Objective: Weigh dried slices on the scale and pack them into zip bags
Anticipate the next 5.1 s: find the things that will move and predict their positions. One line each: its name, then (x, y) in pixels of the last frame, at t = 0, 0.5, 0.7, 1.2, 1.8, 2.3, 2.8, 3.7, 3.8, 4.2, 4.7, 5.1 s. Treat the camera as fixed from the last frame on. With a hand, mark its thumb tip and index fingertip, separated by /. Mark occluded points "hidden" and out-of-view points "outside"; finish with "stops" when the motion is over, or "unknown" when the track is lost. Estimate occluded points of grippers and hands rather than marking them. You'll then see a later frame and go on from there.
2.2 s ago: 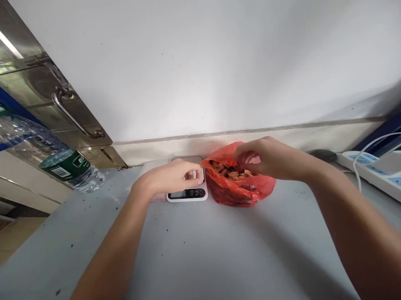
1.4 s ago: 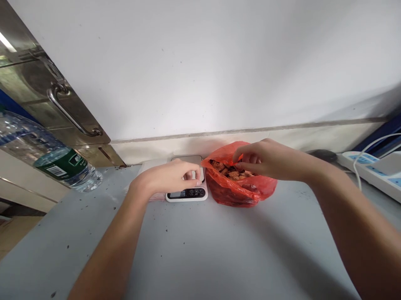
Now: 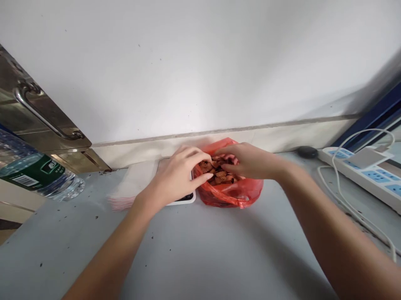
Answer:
left hand: (211, 173)/(210, 165) (210, 181)/(207, 161) (198, 171)/(199, 162) (187, 192)/(180, 200) unknown
right hand: (225, 166)/(213, 168) (228, 145)/(221, 146) (224, 169)/(227, 169) (217, 186)/(220, 179) (227, 174)/(216, 172) (229, 175)/(216, 172) (226, 173)/(214, 163) (173, 175)/(168, 171) (172, 174)/(168, 172) (198, 166)/(205, 169) (215, 181)/(217, 173) (202, 165)/(204, 166)

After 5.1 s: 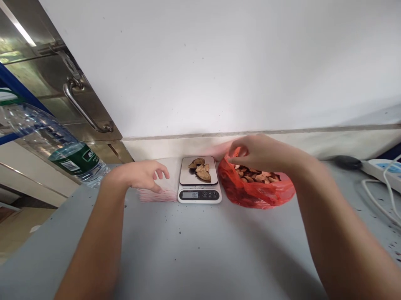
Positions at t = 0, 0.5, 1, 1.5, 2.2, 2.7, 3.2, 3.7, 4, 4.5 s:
bunch of brown dried slices: (200, 169) (200, 169) (200, 169) (200, 169) (201, 171) (202, 171) (201, 169) (184, 152) (170, 179) (193, 185)
clear zip bag: hidden (158, 177) (165, 167) (181, 166) (161, 174) (171, 173) (180, 170) (173, 162) (177, 162) (192, 168)
left hand: (162, 192)/(165, 181) (157, 174)/(159, 176) (167, 160)/(166, 155) (190, 190)/(195, 142) (178, 182)/(175, 165) (186, 187)/(179, 170) (196, 184)/(186, 169) (197, 164)/(192, 148) (194, 155)/(191, 142) (195, 156)/(198, 156)
right hand: (234, 165)/(236, 165) (210, 160)/(210, 160) (183, 167)/(175, 170) (178, 168)/(181, 158) (203, 178)/(192, 174) (200, 180)/(191, 172) (194, 177)/(186, 166) (184, 147)/(178, 138) (203, 145)/(185, 137) (196, 153)/(214, 153)

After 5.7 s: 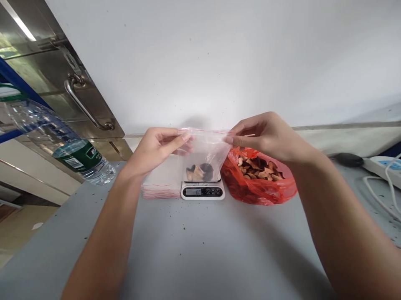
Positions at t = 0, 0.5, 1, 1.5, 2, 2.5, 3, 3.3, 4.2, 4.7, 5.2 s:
bunch of brown dried slices: (200, 172) (203, 176) (204, 175) (206, 181) (212, 179) (216, 181) (220, 184) (221, 190) (199, 163) (251, 147) (296, 163)
clear zip bag: (204, 156) (208, 160) (211, 162) (212, 167) (217, 167) (222, 170) (225, 173) (228, 177) (207, 142) (293, 133) (306, 175)
left hand: (201, 136)/(196, 141) (197, 140)/(196, 148) (202, 143)/(200, 153) (207, 146)/(205, 152) (213, 150)/(213, 157) (213, 152)/(213, 162) (212, 153)/(214, 161) (213, 154)/(211, 167) (206, 166)/(207, 151) (247, 149)/(233, 123) (286, 174)/(279, 177)
right hand: (218, 142)/(228, 148) (225, 150)/(243, 154) (225, 153)/(236, 155) (223, 152)/(239, 158) (217, 154)/(232, 160) (217, 155)/(229, 163) (218, 154)/(226, 163) (215, 155)/(223, 163) (228, 138)/(251, 144) (290, 138)/(267, 141) (303, 187)/(284, 167)

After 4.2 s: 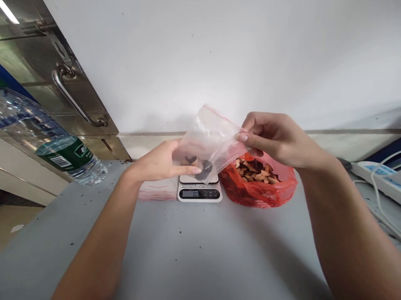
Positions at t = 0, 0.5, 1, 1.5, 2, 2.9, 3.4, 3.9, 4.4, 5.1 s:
bunch of brown dried slices: (198, 165) (252, 150) (291, 166) hidden hidden hidden hidden hidden hidden hidden
clear zip bag: (210, 144) (263, 144) (283, 181) (313, 190) stops
left hand: (205, 168)/(206, 152) (248, 151)/(234, 125) (284, 177)/(276, 180) (243, 168)/(240, 173) (229, 168)/(229, 171) (223, 167)/(221, 167) (220, 166)/(218, 166) (222, 166)/(219, 168) (221, 167)/(218, 168) (219, 167)/(217, 169)
right hand: (231, 140)/(253, 147) (292, 143)/(268, 144) (297, 190)/(279, 170) (264, 165)/(264, 167) (248, 178)/(258, 175) (241, 180)/(245, 172) (242, 170)/(253, 172) (238, 175)/(244, 171) unknown

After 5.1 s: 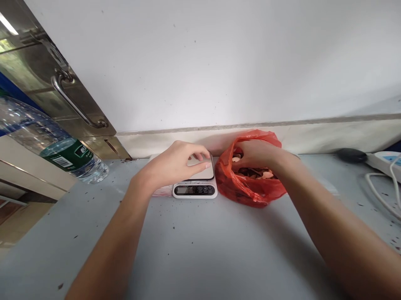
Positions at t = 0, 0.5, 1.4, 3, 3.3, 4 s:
left hand: (208, 164)/(209, 166) (209, 163)/(208, 166) (223, 192)/(233, 174) (179, 171)/(178, 157) (181, 174)/(182, 163) (162, 179)/(160, 168)
right hand: (233, 168)/(240, 166) (240, 172)/(245, 170) (240, 172)/(248, 169) (192, 161)/(184, 155) (191, 152)/(189, 147) (194, 156)/(194, 152)

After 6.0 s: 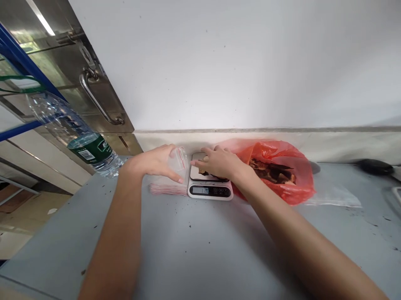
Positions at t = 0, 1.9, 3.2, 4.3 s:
clear zip bag: (172, 164) (187, 157) (214, 157) (222, 164)

